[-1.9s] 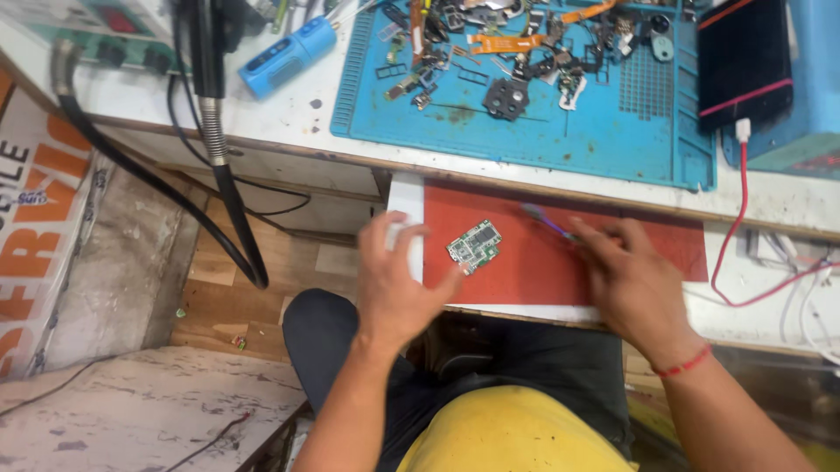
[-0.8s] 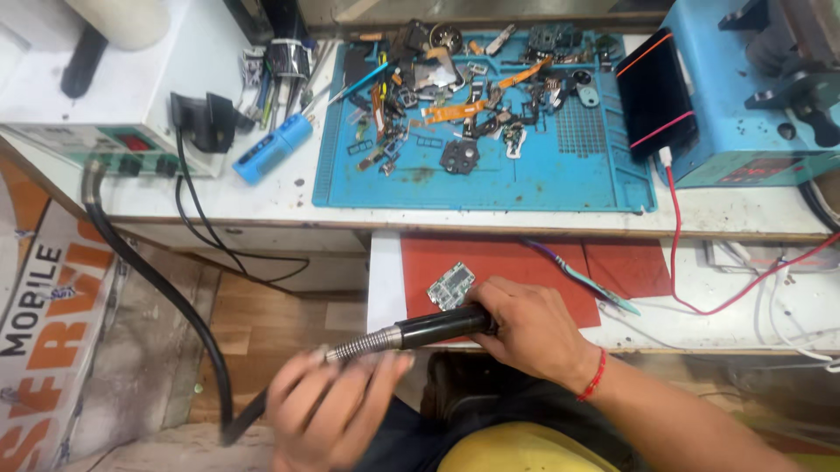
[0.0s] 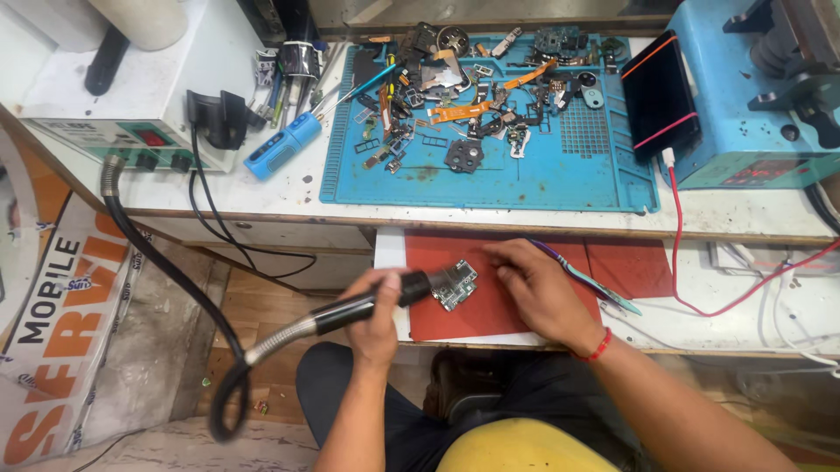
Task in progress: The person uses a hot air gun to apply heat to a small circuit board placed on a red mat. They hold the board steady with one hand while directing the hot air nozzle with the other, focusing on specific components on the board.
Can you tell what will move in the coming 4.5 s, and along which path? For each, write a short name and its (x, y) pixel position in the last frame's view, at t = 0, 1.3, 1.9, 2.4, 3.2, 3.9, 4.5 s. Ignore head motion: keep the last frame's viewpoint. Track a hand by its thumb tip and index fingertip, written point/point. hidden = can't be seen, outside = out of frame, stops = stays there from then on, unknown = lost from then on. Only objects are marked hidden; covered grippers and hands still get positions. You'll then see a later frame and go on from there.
left hand: (392, 278)/(406, 277) (397, 288)/(402, 279) (382, 285)/(393, 279) (395, 285)/(398, 278) (393, 290)/(399, 283) (398, 291)/(400, 283) (410, 297)/(410, 286)
right hand: (503, 275)/(486, 251) (489, 287)/(470, 259) stops

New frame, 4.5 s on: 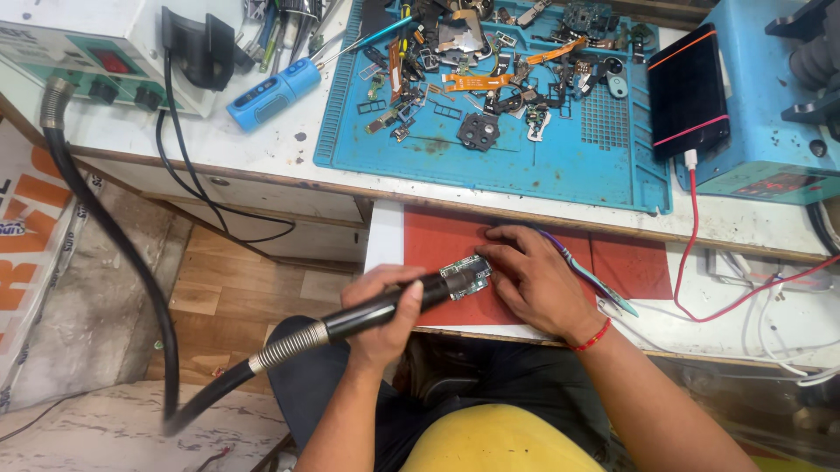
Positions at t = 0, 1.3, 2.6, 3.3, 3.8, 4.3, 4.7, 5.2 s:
left hand: (421, 288)/(420, 275) (405, 285)/(407, 276) (403, 280)/(403, 272) (415, 290)/(416, 278) (416, 292)/(413, 278) (398, 277)/(398, 266) (401, 283)/(401, 273) (397, 277)/(397, 267)

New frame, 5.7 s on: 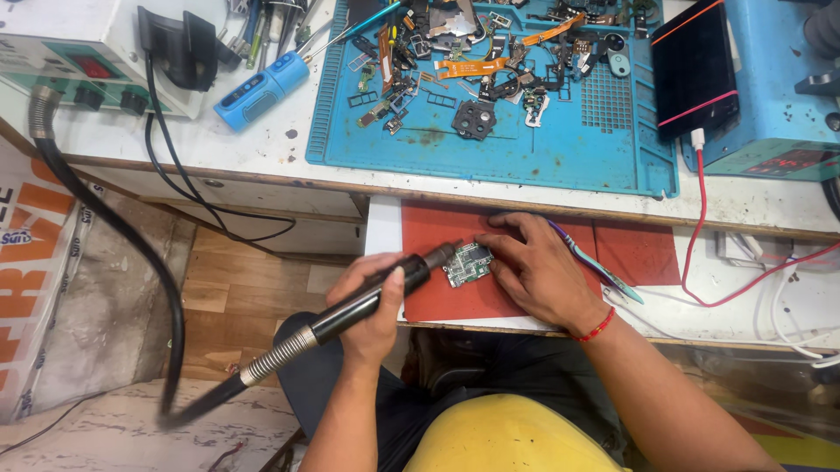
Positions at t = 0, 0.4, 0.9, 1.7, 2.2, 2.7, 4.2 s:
left hand: (396, 270)/(394, 259) (397, 277)/(397, 266) (392, 273)/(396, 262) (412, 286)/(412, 275) (392, 271)/(392, 258) (397, 273)/(397, 262) (407, 283)/(408, 268)

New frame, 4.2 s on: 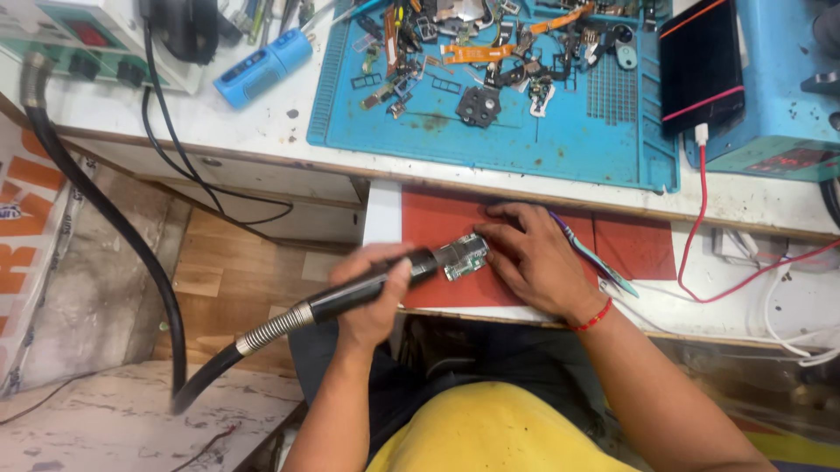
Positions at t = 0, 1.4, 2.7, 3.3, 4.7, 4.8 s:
black hot air gun: (374, 286) (374, 289) (388, 299) (373, 289) (373, 286) (374, 295)
left hand: (408, 268)/(409, 253) (405, 266)/(403, 256) (423, 279)/(420, 265) (406, 267)/(404, 256) (404, 265)/(400, 254) (407, 273)/(405, 262)

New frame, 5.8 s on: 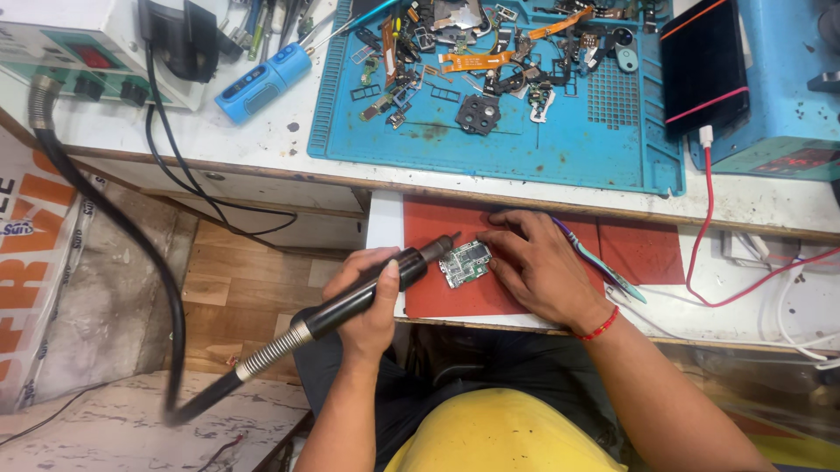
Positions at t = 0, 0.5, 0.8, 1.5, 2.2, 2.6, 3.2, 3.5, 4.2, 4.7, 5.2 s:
black hot air gun: (367, 294) (362, 290) (371, 300) (373, 300) (375, 300) (372, 295) (362, 299) (367, 303) (369, 297) (370, 297) (379, 308)
left hand: (392, 265)/(392, 254) (390, 265)/(392, 254) (397, 271)/(400, 262) (409, 282)/(409, 269) (410, 282)/(407, 267) (409, 278)/(408, 270) (396, 277)/(397, 268) (402, 282)/(402, 270) (395, 269)/(390, 258) (402, 273)/(399, 262) (415, 291)/(411, 272)
right hand: (490, 263)/(481, 233) (488, 263)/(479, 233) (488, 263)/(479, 233) (485, 263)/(476, 235) (486, 259)/(476, 232) (483, 283)/(468, 236) (489, 276)/(473, 241) (491, 276)/(471, 240) (494, 262)/(478, 226) (487, 260)/(476, 231) (487, 259)/(476, 230)

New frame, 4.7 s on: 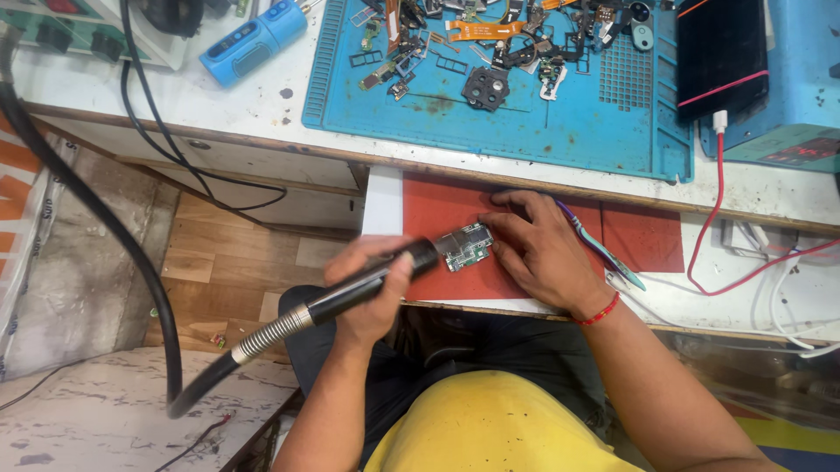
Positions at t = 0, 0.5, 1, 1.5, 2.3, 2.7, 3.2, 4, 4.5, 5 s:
black hot air gun: (374, 283) (384, 295) (384, 294) (375, 280) (383, 294) (372, 291) (381, 300) (358, 284) (369, 289) (376, 296)
left hand: (410, 260)/(405, 247) (423, 279)/(419, 258) (419, 271)/(411, 254) (405, 254)/(399, 240) (420, 274)/(414, 258) (412, 274)/(409, 260) (421, 285)/(415, 269) (387, 261)/(389, 250) (405, 269)/(403, 262) (413, 277)/(410, 263)
right hand: (495, 248)/(484, 218) (495, 247)/(484, 217) (495, 245)/(484, 215) (494, 247)/(484, 217) (493, 248)/(482, 218) (492, 249)/(481, 219) (494, 250)/(483, 221) (493, 258)/(483, 225) stops

